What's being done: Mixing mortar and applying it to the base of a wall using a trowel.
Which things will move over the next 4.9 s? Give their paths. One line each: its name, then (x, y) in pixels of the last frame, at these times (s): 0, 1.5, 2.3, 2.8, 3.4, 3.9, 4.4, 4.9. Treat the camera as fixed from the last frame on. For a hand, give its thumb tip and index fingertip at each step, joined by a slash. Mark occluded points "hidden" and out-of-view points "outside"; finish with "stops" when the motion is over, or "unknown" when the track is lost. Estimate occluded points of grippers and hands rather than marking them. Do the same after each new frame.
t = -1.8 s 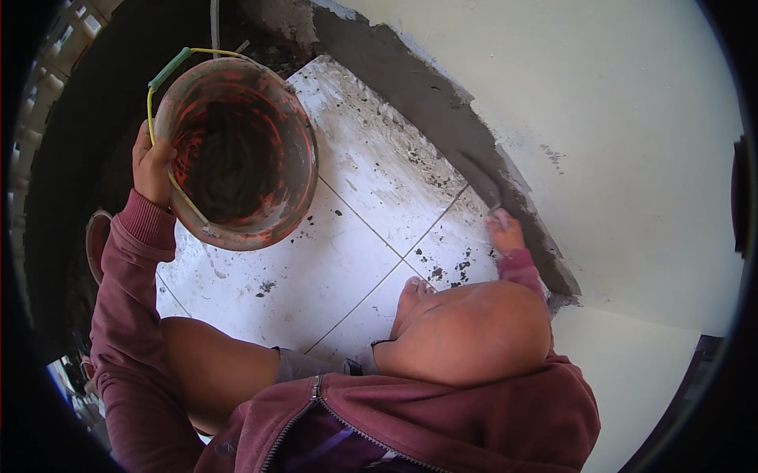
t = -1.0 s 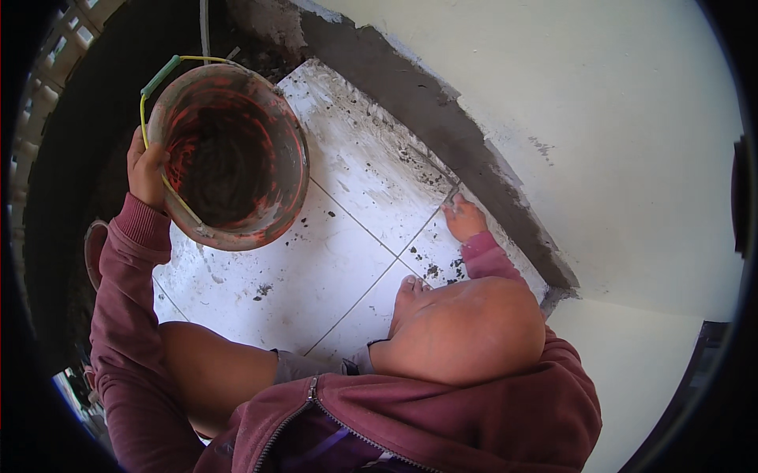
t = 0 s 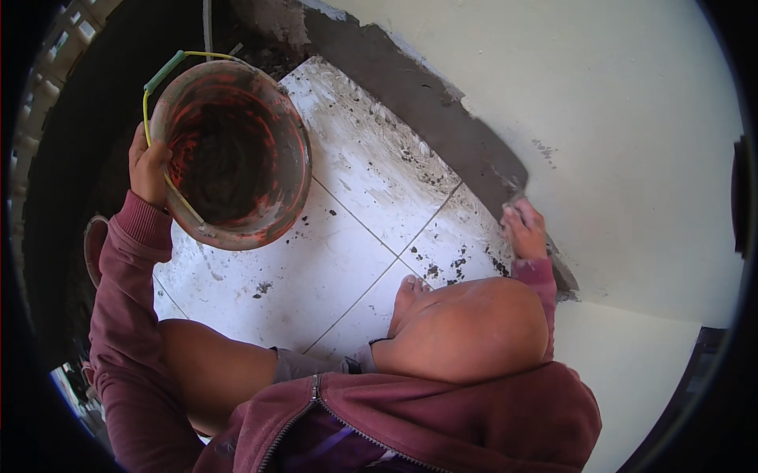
orange mortar bucket with yellow handle: (230, 155) (233, 162) (226, 149) (218, 149) stops
metal trowel: (505, 173) (346, 169) (477, 200) (468, 195) (502, 186) (461, 179) (506, 184) (469, 141)
left hand: (162, 142)/(168, 118) (166, 171)/(171, 134) (149, 134)/(165, 103) (140, 135)/(150, 109) (127, 128)/(144, 127) (139, 139)/(148, 110) (141, 140)/(150, 109) (140, 145)/(148, 114)
right hand: (504, 210)/(505, 210) (369, 205)/(379, 191) (475, 232)/(480, 233) (465, 227)/(475, 227) (508, 218)/(511, 226) (458, 213)/(468, 215) (497, 220)/(505, 215) (475, 172)/(473, 182)

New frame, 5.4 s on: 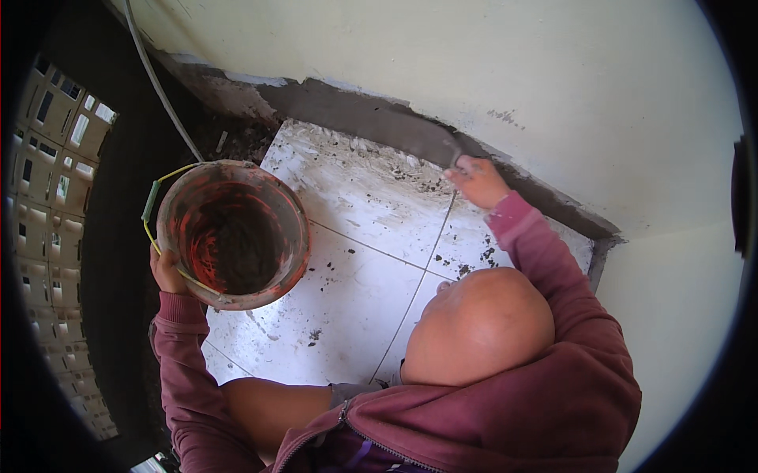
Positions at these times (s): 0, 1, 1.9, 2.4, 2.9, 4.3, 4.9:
orange mortar bucket with yellow handle: (233, 235) (234, 232) (232, 235) (234, 231) (231, 231) (231, 233) (284, 245)
metal trowel: (435, 141) (401, 142) (384, 128) (424, 164) (470, 181) (483, 150) (313, 266)
left hand: (171, 253)/(167, 225) (172, 247)/(169, 218) (169, 253)/(166, 224) (171, 248)/(168, 220) (167, 242)/(167, 221) (169, 246)/(168, 219) (251, 271)/(238, 227)
right hand: (448, 175)/(457, 173) (418, 171)/(433, 169) (397, 163)/(408, 158) (436, 193)/(447, 187) (481, 213)/(491, 205) (490, 196)/(496, 195) (341, 277)/(349, 272)

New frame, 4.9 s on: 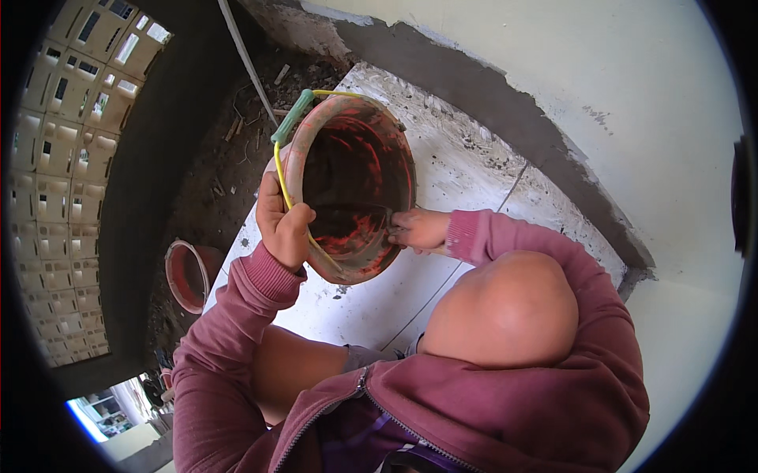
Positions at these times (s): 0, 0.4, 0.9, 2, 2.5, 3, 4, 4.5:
orange mortar bucket with yellow handle: (347, 189) (334, 192) (332, 183) (312, 163) (310, 162) (306, 161) stops
metal trowel: (365, 216) (371, 163) (385, 181) (586, 194) (554, 189) (580, 183) (566, 174) (592, 204)
left hand: (304, 211)/(299, 160) (301, 225)/(296, 172) (268, 199)/(271, 159) (226, 148)/(237, 127) (225, 147)/(237, 123) (221, 149)/(232, 127) stops
right hand: (392, 234)/(400, 231) (392, 200)/(403, 190) (436, 208)/(440, 184) (590, 230)/(593, 230) (556, 224)/(564, 221) (588, 218)/(589, 219) (570, 210)/(573, 212) (589, 241)/(590, 240)

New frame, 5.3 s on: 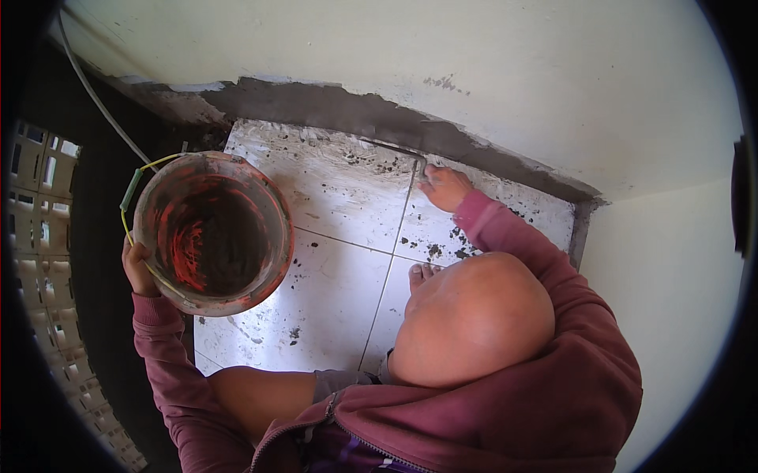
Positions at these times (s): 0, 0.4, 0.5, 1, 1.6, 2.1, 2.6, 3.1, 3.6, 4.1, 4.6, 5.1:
orange mortar bucket with yellow handle: (213, 233) (212, 236) (212, 233) (211, 238) (214, 232) (218, 238) (242, 250) (230, 249) (226, 231) (222, 226) stops
metal trowel: (402, 150) (392, 129) (378, 140) (374, 119) (424, 142) (422, 178) (280, 266) (270, 199) (423, 201) (495, 176) (491, 188) (478, 166)
left hand: (141, 251)/(143, 228) (142, 253)/(143, 228) (142, 251)/(143, 228) (144, 258)/(145, 238) (143, 249)/(145, 223) (159, 252)/(155, 222) (220, 279)/(207, 250) (210, 271)/(197, 239) (156, 242)/(157, 214) (149, 231)/(152, 208) stops
right hand: (419, 183)/(430, 176) (404, 169)/(416, 163) (394, 170)/(406, 163) (393, 155)/(403, 148) (444, 177)/(451, 168) (456, 212)/(460, 202) (306, 272)/(324, 271) (314, 224)/(313, 204) (448, 227)/(457, 214) (507, 204)/(514, 199) (506, 217)/(516, 212) (494, 198)/(502, 191)

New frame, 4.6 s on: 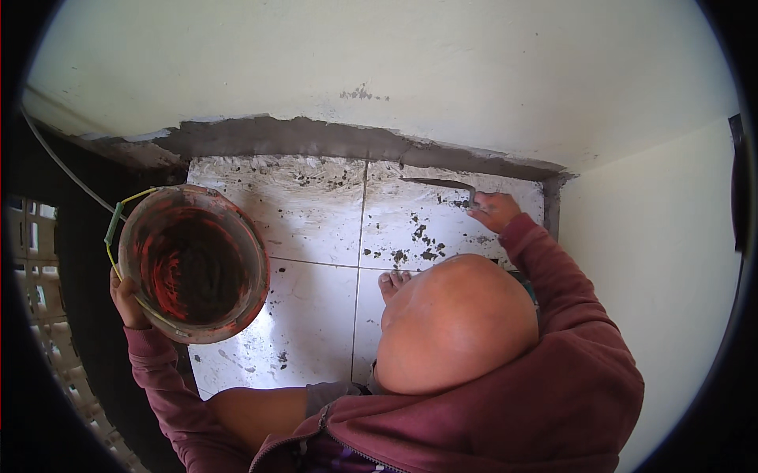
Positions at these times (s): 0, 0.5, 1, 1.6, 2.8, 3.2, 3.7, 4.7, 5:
metal trowel: (449, 184) (431, 164) (483, 156) (410, 165) (451, 149) (422, 168) (417, 164) (401, 206) (427, 179)
right hand: (469, 211)/(479, 204) (452, 194)/(461, 185) (502, 186)/(507, 183) (429, 194)/(440, 186) (464, 185)/(467, 182) (442, 198)/(452, 190) (437, 193)/(448, 186) (423, 233)/(433, 224) (439, 211)/(451, 209)

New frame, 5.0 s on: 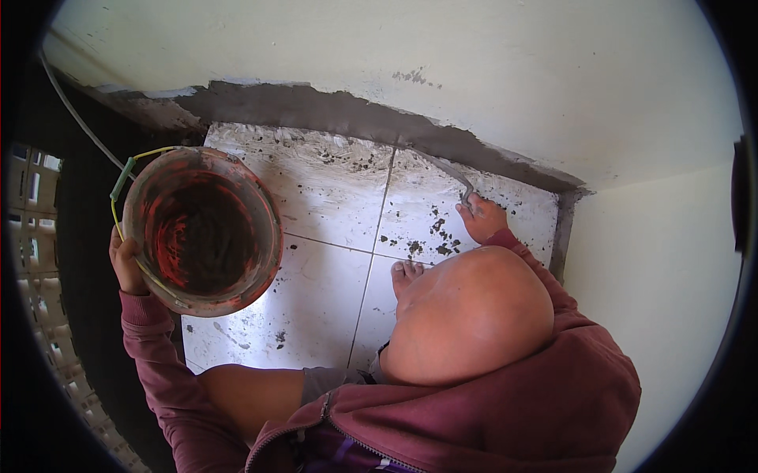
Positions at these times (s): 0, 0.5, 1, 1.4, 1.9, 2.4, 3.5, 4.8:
orange mortar bucket with yellow handle: (203, 232) (202, 232) (202, 231) (202, 231) (202, 232) (202, 232) (205, 231) (209, 260)
metal trowel: (451, 174) (425, 183) (400, 150) (439, 166) (448, 165) (438, 161) (368, 131) (228, 218)
left hand: (132, 244)/(133, 221) (133, 244)/(134, 220) (132, 244)/(133, 219) (132, 241)/(133, 218) (132, 244)/(133, 223) (132, 241)/(132, 217) (136, 246)/(135, 219) (180, 284)/(170, 254)
right hand: (458, 207)/(470, 206) (439, 216)/(451, 210) (414, 184)/(426, 179) (456, 196)/(466, 189) (468, 195)/(477, 186) (457, 191)/(466, 181) (385, 166)/(398, 158) (274, 226)/(261, 208)

